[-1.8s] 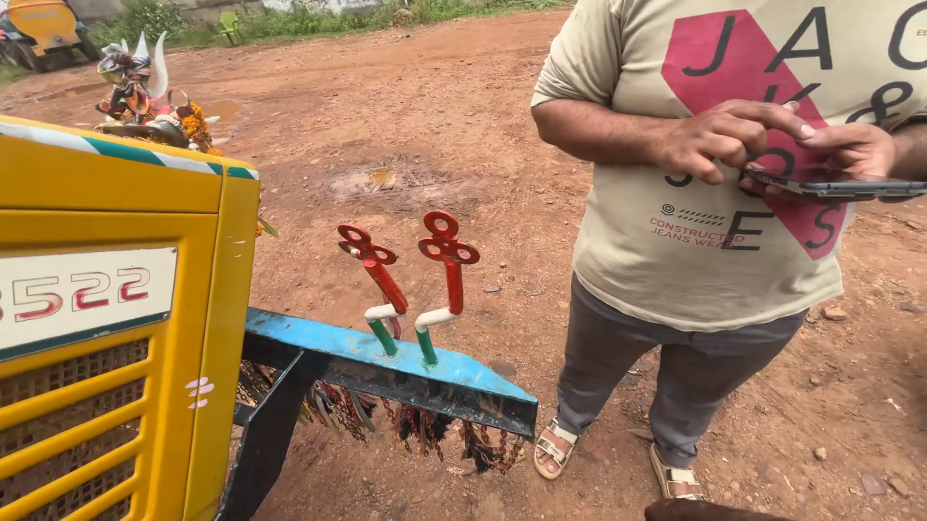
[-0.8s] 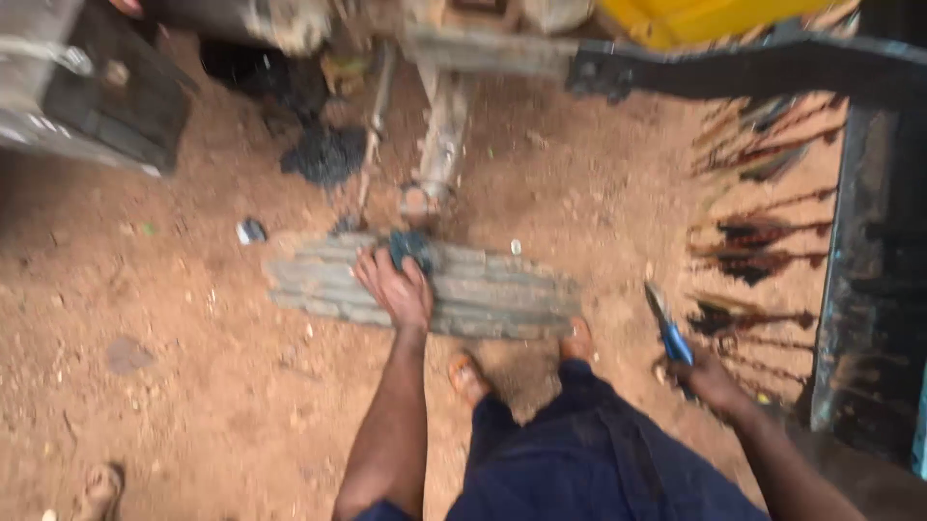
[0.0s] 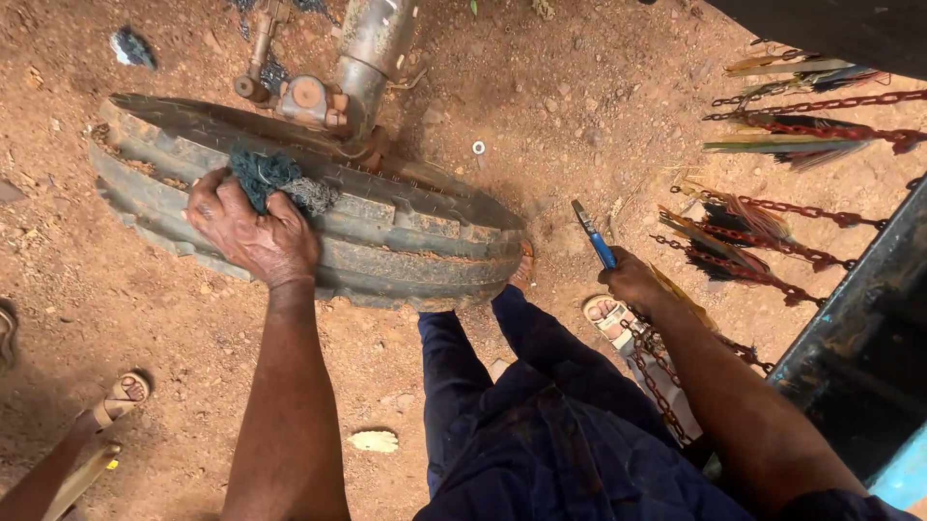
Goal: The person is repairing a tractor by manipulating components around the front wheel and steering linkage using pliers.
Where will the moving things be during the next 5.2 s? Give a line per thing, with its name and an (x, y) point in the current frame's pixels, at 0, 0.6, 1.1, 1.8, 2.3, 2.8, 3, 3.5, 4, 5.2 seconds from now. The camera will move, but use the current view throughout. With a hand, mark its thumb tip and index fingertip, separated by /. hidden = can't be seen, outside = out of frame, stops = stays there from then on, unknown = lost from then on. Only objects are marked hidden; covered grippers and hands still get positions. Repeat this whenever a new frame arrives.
blue-handled pliers: (597, 240) (588, 253) (587, 259) (590, 254) (593, 295) (587, 346) (586, 343) (593, 322) (600, 287) (620, 363)
dark teal rag: (278, 179) (275, 179) (277, 173) (282, 164) (314, 141) (329, 125) (326, 126) (330, 162) (322, 195) (362, 159)
ribbed tractor front wheel: (309, 207) (308, 207) (310, 203) (314, 199) (335, 191) (339, 174) (333, 175) (345, 207) (354, 222) (366, 189)
left hand: (274, 202)/(242, 176) (267, 194)/(238, 172) (266, 182)/(239, 169) (277, 178)/(246, 155) (307, 158)/(277, 137) (320, 146)/(296, 127) (319, 143)/(290, 125) (323, 184)/(300, 162) (324, 206)/(292, 192) (366, 176)/(330, 154)
right hand: (600, 280)/(603, 259) (596, 288)/(603, 265) (592, 291)/(600, 275) (598, 287)/(604, 273) (599, 329)/(605, 310) (593, 380)/(602, 358) (592, 381)/(601, 358) (597, 358)/(603, 341) (607, 325)/(613, 306) (623, 400)/(631, 378)

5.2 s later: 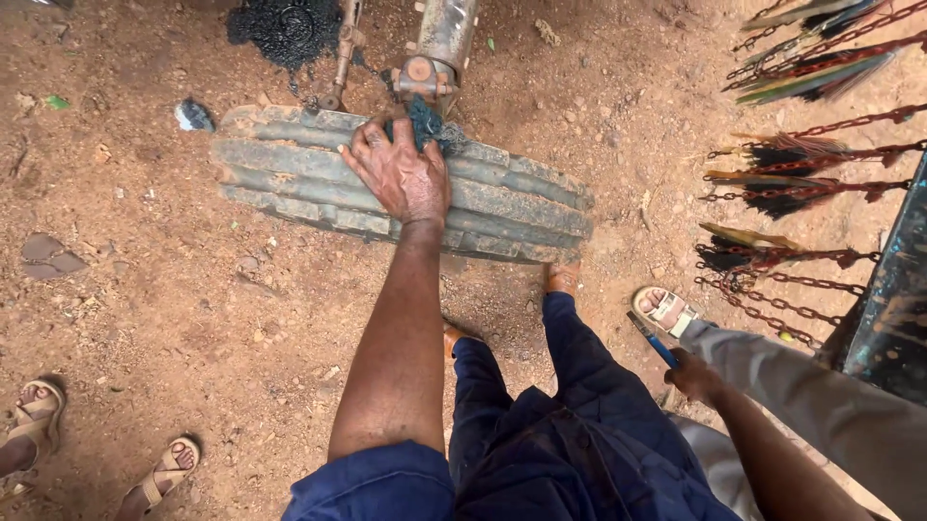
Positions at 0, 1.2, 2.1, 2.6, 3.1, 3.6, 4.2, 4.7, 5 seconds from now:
blue-handled pliers: (653, 340) (549, 334) (455, 316) (399, 320) (388, 317) (306, 321) (219, 224) (241, 142) (290, 112)
dark teal rag: (430, 127) (320, 438) (172, 279) (142, 213) (139, 150) (221, 58) (221, 36) (257, 33) (292, 61)
ribbed tractor front wheel: (406, 184) (383, 183) stops
left hand: (432, 145)/(403, 123) (308, 432)/(311, 423) (179, 265)/(179, 261) (158, 200)/(153, 204) (159, 142)/(163, 140) (232, 50)/(244, 48) (239, 40)/(252, 39) (273, 29)/(286, 24) (311, 67)/(322, 66)
right hand: (663, 374)/(666, 354) (569, 363)/(570, 350) (444, 346)/(462, 334) (383, 349)/(407, 336) (365, 349)/(386, 340) (268, 324)/(291, 334) (176, 237)/(217, 249) (200, 147)/(231, 153) (246, 100)/(263, 111)

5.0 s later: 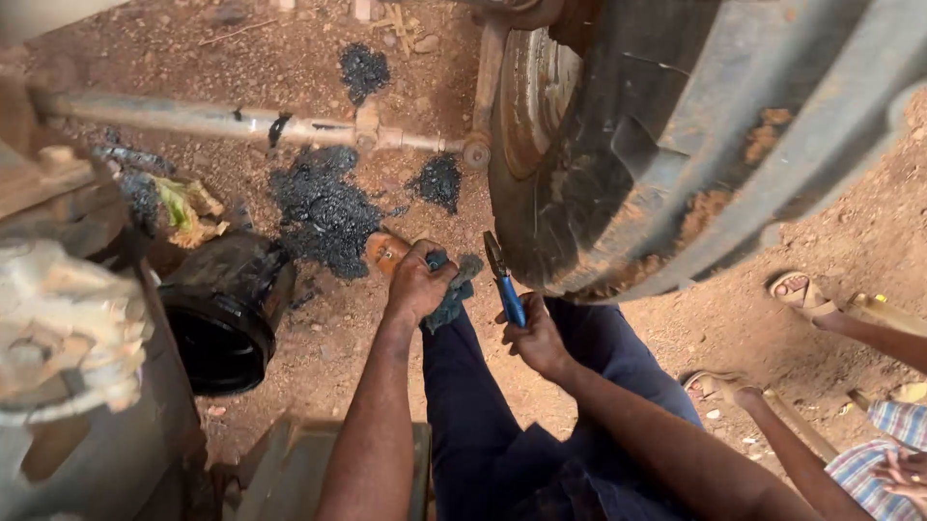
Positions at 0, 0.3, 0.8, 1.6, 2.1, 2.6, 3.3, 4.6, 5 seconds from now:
blue-handled pliers: (504, 284) (467, 228) hidden hidden hidden (465, 286) (504, 250) outside outside
dark teal rag: (452, 289) (449, 250) (464, 215) (478, 216) (474, 223) (421, 296) (419, 440) hidden (546, 454)
left hand: (455, 267)/(443, 255) (469, 230)/(463, 215) (480, 200)/(474, 189) (489, 196)/(483, 192) (484, 201)/(485, 198) (449, 280)/(444, 266) (422, 444)/(405, 427) unknown
right hand: (507, 332)/(511, 313) (449, 280)/(449, 265) (444, 237)/(446, 226) (452, 224)/(457, 219) (454, 234)/(457, 238) (471, 314)/(476, 315) (557, 264)/(533, 264) outside unknown

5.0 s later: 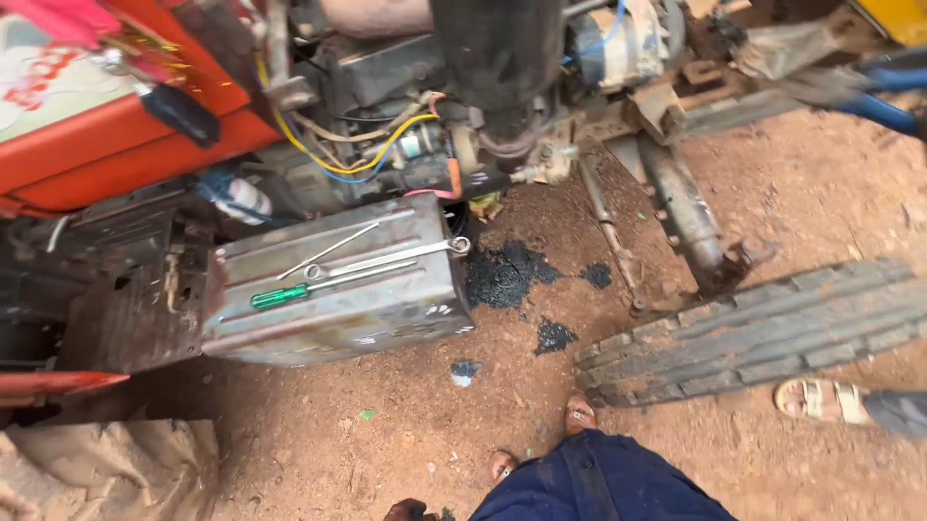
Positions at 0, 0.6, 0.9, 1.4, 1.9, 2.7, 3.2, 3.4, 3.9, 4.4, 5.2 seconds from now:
blue-handled pliers: (659, 278) (728, 186) (695, 349) (705, 367) (666, 359) (622, 366) (624, 369) (622, 366) (640, 372) stops
dark teal rag: (435, 515) outside (432, 518) (424, 517) (435, 501) outside (429, 520) outside (438, 515) (431, 520) (439, 495)
left hand: (440, 514)/(427, 505) outside (430, 509)/(414, 502) (419, 507)/(406, 500) (427, 488)/(413, 483) (425, 498)/(411, 494) (430, 494)/(417, 488) (429, 497)/(416, 491) (443, 484)/(428, 479) (432, 486)/(422, 478) (440, 470)/(427, 462)

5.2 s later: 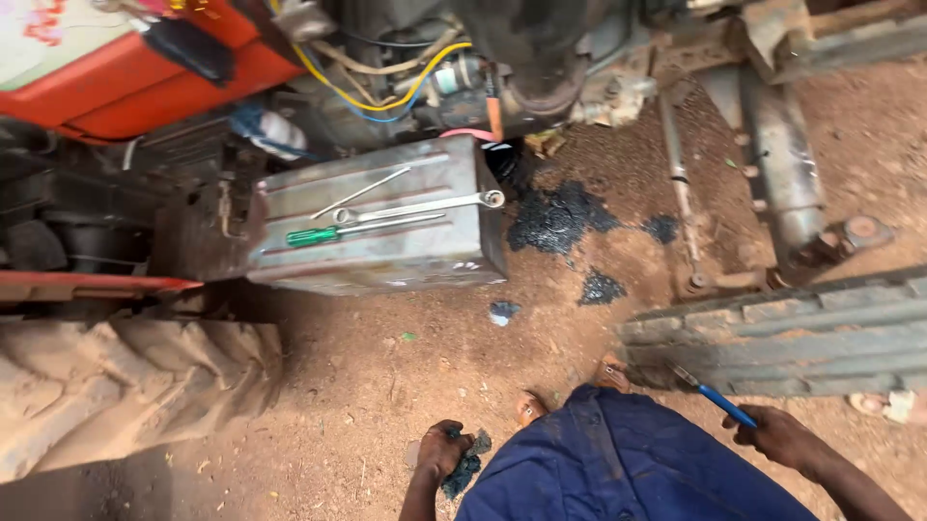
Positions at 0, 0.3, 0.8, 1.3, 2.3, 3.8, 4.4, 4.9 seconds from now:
blue-handled pliers: (716, 398) (688, 391) (694, 404) (699, 409) (722, 480) (710, 486) (704, 508) (681, 477)
dark teal rag: (465, 465) (449, 476) (442, 474) (439, 467) (447, 411) (440, 279) (405, 184) (431, 186)
left hand: (470, 441)/(460, 430) (460, 452)/(452, 441) (457, 447)/(446, 436) (458, 443)/(447, 429) (464, 394)/(457, 381) (448, 287)/(445, 265) (409, 193)/(387, 164) (424, 213)/(387, 154)
right hand: (735, 430)/(726, 426) (706, 425)/(699, 419) (709, 444)/(702, 435) (708, 450)/(703, 441) outside/(715, 518) outside outside outside/(671, 510)

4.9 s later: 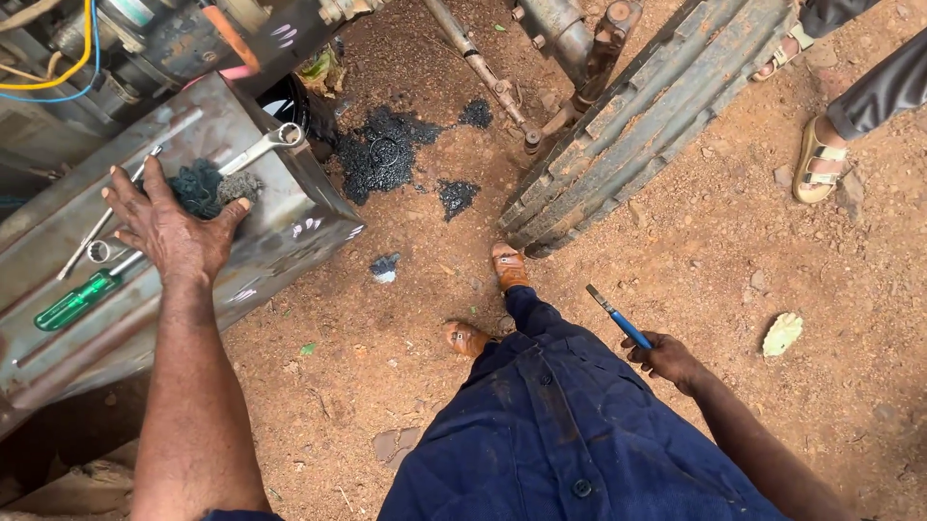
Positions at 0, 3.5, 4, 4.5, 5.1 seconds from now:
blue-handled pliers: (618, 318) (518, 400) (550, 390) (528, 383) (532, 384)
left hand: (250, 213)/(150, 162) outside unknown
right hand: (630, 357)/(624, 348) (507, 419)/(506, 438) (542, 430)/(545, 430) (525, 430)/(528, 429) (529, 425)/(532, 427)

